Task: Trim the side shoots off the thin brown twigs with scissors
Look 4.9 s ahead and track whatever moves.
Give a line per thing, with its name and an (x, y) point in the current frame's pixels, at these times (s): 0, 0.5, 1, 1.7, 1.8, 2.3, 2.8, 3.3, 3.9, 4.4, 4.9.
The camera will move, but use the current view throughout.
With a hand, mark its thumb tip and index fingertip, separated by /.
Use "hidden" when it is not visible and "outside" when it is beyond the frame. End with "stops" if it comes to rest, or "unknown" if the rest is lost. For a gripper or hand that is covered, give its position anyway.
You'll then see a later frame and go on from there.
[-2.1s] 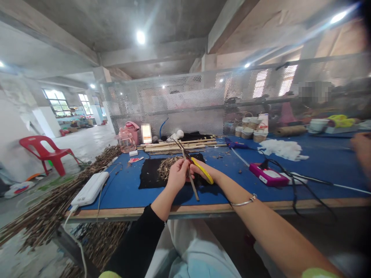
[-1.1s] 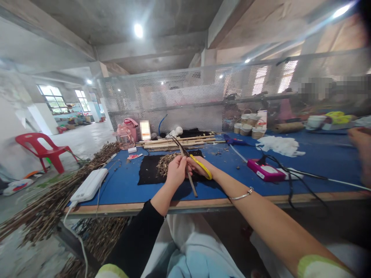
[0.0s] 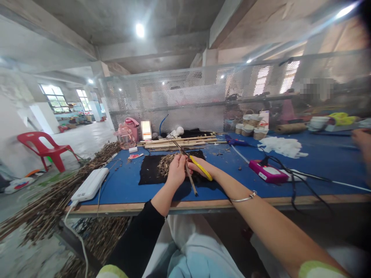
thin brown twig: (189, 174) (190, 176) (188, 175) (190, 175) (190, 176) (180, 169) (183, 172) stops

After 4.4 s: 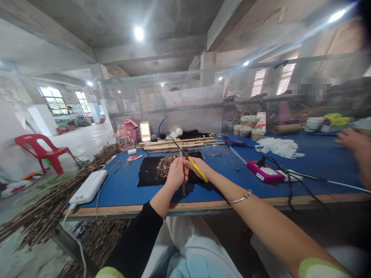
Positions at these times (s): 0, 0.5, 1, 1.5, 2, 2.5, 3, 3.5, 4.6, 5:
left hand: (183, 157)/(186, 165) (182, 157)/(185, 164) (182, 157)/(182, 159) (186, 158)/(185, 160) (186, 158)/(185, 157) (187, 159)/(187, 157) (186, 159)/(185, 157) (189, 162)/(188, 160) stops
right hand: (183, 162)/(187, 173) (182, 164)/(187, 172) (186, 161)/(192, 164) (184, 168)/(186, 159) (184, 168)/(186, 159) (185, 168)/(191, 160) (183, 168)/(192, 165) (185, 171)/(190, 161) (184, 170)/(191, 163) (183, 169)/(191, 166)

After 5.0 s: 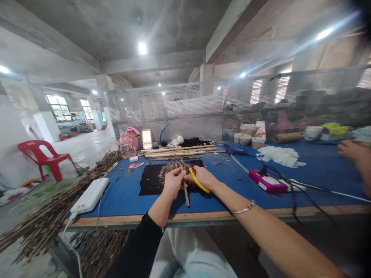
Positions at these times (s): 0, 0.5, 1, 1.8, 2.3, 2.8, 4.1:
thin brown twig: (185, 185) (184, 186) (183, 188) (177, 183) (187, 184) stops
left hand: (188, 170)/(187, 169) (187, 170)/(186, 170) (184, 168)/(186, 171) (178, 168)/(181, 171) (186, 168)/(186, 167) (186, 167)/(187, 166) (187, 169)/(188, 171)

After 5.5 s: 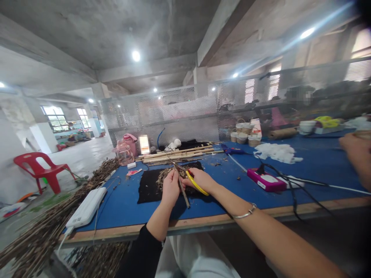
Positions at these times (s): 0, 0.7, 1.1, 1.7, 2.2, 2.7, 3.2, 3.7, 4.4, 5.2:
left hand: (178, 171)/(182, 173) (182, 174)/(182, 171) (183, 173)/(182, 167) (183, 173)/(183, 169) (184, 174)/(184, 169) (184, 174)/(185, 170) (186, 175)/(188, 170) (184, 176)/(187, 172) (180, 172)/(182, 172) (181, 173)/(182, 167)

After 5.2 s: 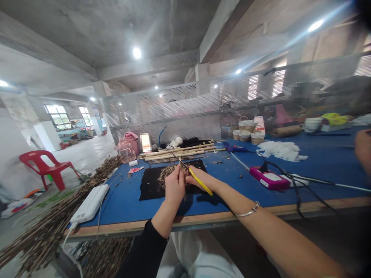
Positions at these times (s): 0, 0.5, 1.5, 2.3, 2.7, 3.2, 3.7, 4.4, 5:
yellow-handled scissors: (191, 171) (191, 171) (191, 170) (192, 169) (189, 172) (189, 172) (189, 172) (189, 173) (198, 165)
thin brown twig: (183, 184) (184, 182) (187, 190) (176, 166) (178, 165) (177, 164) (179, 164) (176, 166) (153, 160)
left hand: (183, 171)/(184, 165) (182, 170)/(185, 167) (184, 172)/(188, 174) (178, 169)/(181, 171) (181, 169)/(184, 170) (180, 168)/(183, 169) (182, 169)/(186, 170) (179, 168)/(183, 172) (158, 164)/(157, 168)
right hand: (184, 180)/(187, 176) (184, 176)/(189, 177) (183, 178)/(190, 175) (186, 175)/(192, 176) (183, 182)/(185, 171) (183, 181)/(187, 175) (181, 182)/(186, 175) (182, 178)/(188, 179) (190, 169)/(196, 172)

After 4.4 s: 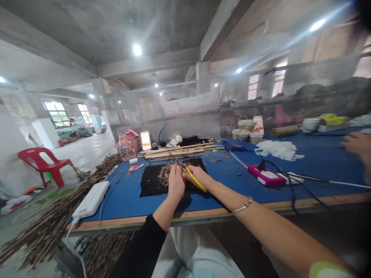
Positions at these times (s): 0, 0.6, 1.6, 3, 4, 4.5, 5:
yellow-handled scissors: (188, 170) (198, 163) (198, 160) (187, 159) (185, 165) stops
thin brown twig: (176, 163) (154, 157) hidden (172, 154) (174, 158) stops
left hand: (180, 166)/(183, 169) (159, 162)/(158, 165) (145, 171)/(146, 171) (173, 156)/(176, 159) (176, 159)/(178, 166) (181, 161)/(183, 165) (178, 160)/(179, 167)
right hand: (182, 175)/(188, 176) (190, 166)/(196, 169) (202, 163)/(202, 161) (180, 167)/(184, 160) (177, 170)/(184, 171) (178, 172)/(183, 165) (179, 169)/(187, 169)

